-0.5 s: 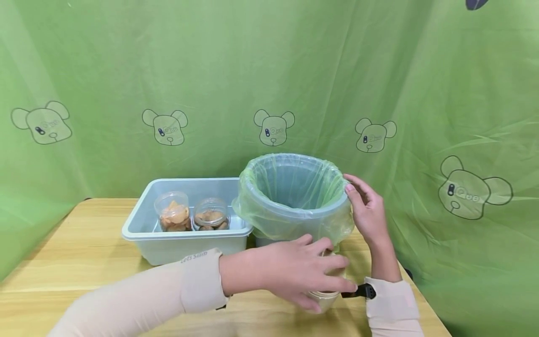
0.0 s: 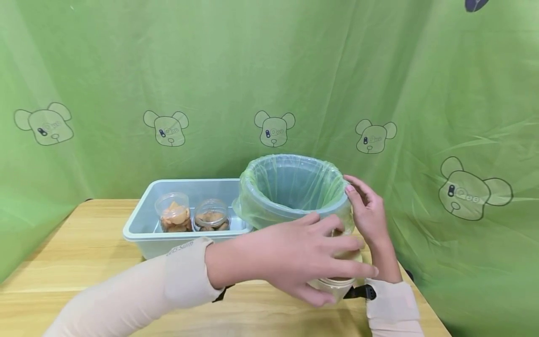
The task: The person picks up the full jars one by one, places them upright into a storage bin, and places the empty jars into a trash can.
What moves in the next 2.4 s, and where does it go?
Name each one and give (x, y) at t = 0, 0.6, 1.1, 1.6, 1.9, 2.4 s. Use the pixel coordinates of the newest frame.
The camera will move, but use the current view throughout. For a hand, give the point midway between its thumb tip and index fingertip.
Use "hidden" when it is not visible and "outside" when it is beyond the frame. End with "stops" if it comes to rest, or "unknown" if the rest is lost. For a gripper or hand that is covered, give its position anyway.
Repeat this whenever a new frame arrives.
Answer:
empty clear jar with gold lid: (334, 271) (325, 216) (299, 176) (294, 176) (293, 179) hidden
left hand: (364, 282) (358, 222) (331, 174) (322, 172) (319, 177) unknown

